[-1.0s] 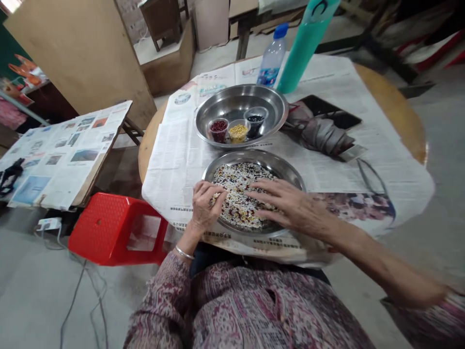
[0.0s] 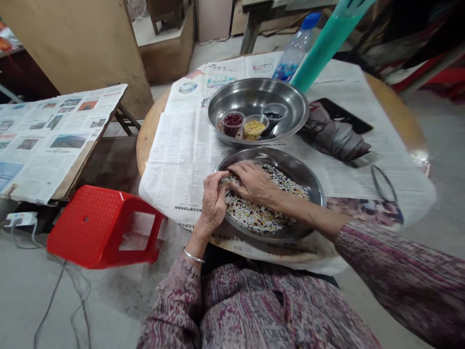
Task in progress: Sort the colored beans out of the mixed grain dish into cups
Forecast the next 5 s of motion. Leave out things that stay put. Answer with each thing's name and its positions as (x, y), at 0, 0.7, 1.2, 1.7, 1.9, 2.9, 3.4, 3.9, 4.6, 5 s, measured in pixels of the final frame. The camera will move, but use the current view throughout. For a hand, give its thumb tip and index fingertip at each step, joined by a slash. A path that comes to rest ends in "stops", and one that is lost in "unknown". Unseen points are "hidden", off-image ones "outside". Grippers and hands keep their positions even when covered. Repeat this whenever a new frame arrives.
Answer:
right hand: (227, 182)/(225, 171) (257, 195)/(251, 183) (231, 204)/(218, 193) (262, 193)/(259, 190) (244, 207)/(238, 206) (281, 194)/(276, 199) (248, 194)/(237, 198) (272, 187)/(265, 184) (247, 217)/(238, 216) (268, 185)/(270, 185)

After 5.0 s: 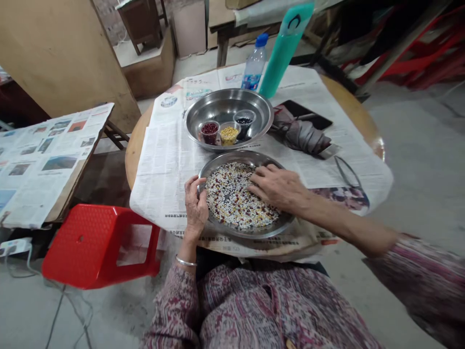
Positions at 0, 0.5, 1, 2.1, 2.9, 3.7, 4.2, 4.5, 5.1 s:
left hand: (202, 191)/(207, 181) (200, 192)/(205, 180) (200, 188)/(205, 179) (276, 180)/(271, 169) (248, 214)/(241, 176) (246, 221)/(244, 185) (252, 196)/(252, 176) (257, 208)/(255, 177) (228, 184)/(231, 177)
right hand: (248, 185)/(251, 185) (228, 199)/(219, 199) (215, 203)/(204, 186) (294, 188)/(289, 169) (294, 188)/(283, 174) (291, 188)/(280, 175) (290, 189)/(279, 177) stops

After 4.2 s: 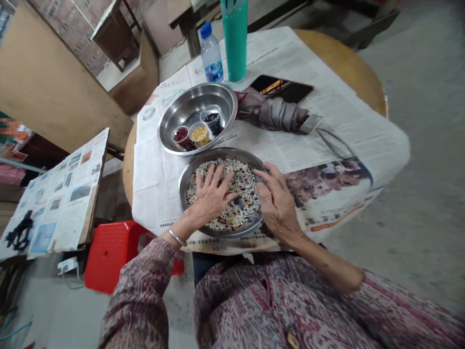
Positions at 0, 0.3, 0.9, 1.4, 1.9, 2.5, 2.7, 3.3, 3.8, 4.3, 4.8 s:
left hand: (235, 194)/(232, 174) (242, 205)/(233, 175) (209, 188)/(212, 179) (235, 200)/(241, 199) (194, 203)/(205, 203) (182, 190)/(189, 185) (183, 190)/(188, 185) (183, 191)/(189, 185) (184, 194)/(187, 186) stops
right hand: (259, 185)/(252, 172) (259, 186)/(251, 173) (259, 187)/(251, 174) (260, 187)/(250, 174) (238, 199)/(230, 187) (211, 199)/(203, 202) (219, 177)/(210, 175) (225, 202)/(221, 205) (210, 206)/(201, 205) (221, 191)/(218, 183) (212, 188)/(207, 190)

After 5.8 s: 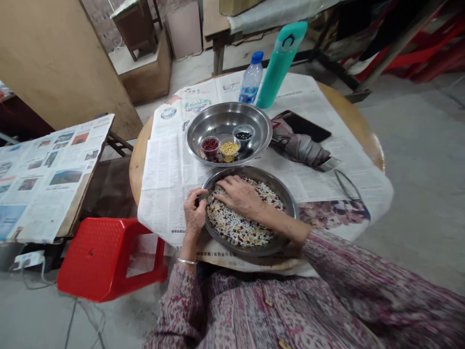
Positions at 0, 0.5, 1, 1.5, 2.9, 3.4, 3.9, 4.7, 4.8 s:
right hand: (216, 194)/(217, 186) (248, 203)/(243, 201) (234, 237)/(224, 232) (233, 212)/(226, 192) (239, 226)/(229, 203) (233, 222)/(223, 203) (219, 223)/(208, 203) (256, 216)/(253, 195) (254, 222)/(245, 206)

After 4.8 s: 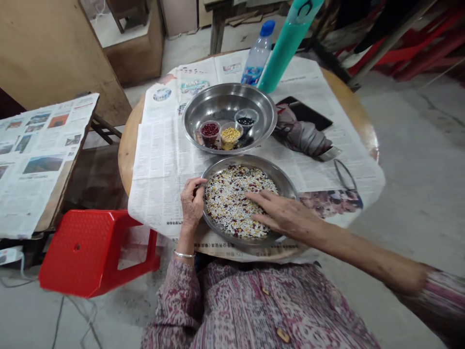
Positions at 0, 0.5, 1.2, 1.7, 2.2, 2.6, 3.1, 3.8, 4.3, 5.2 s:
right hand: (252, 212)/(244, 196) (249, 190)/(241, 190) (241, 174)/(236, 175) (240, 117)/(245, 122) (247, 116)/(244, 118) (228, 218)/(228, 223) (212, 208)/(210, 202) (228, 221)/(228, 220) (252, 231)/(254, 238) (228, 220)/(225, 222)

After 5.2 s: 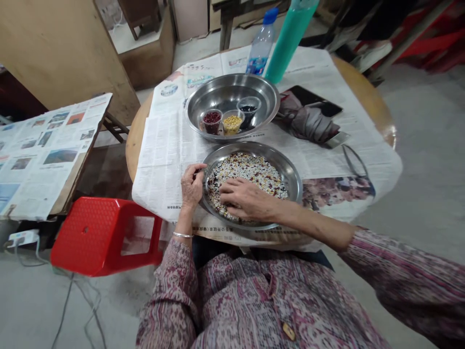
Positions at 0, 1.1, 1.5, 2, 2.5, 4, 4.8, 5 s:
left hand: (201, 173)/(207, 169) (223, 185)/(229, 178) (267, 198)/(277, 198) (254, 171)/(253, 168) (252, 212)/(266, 201) (263, 189)/(267, 164) (230, 188)/(234, 183) (250, 196)/(248, 165)
right hand: (227, 205)/(224, 207) (278, 184)/(267, 175) (291, 179)/(273, 176) (288, 178)/(271, 173) (287, 178)/(272, 176) (300, 178)/(284, 163) stops

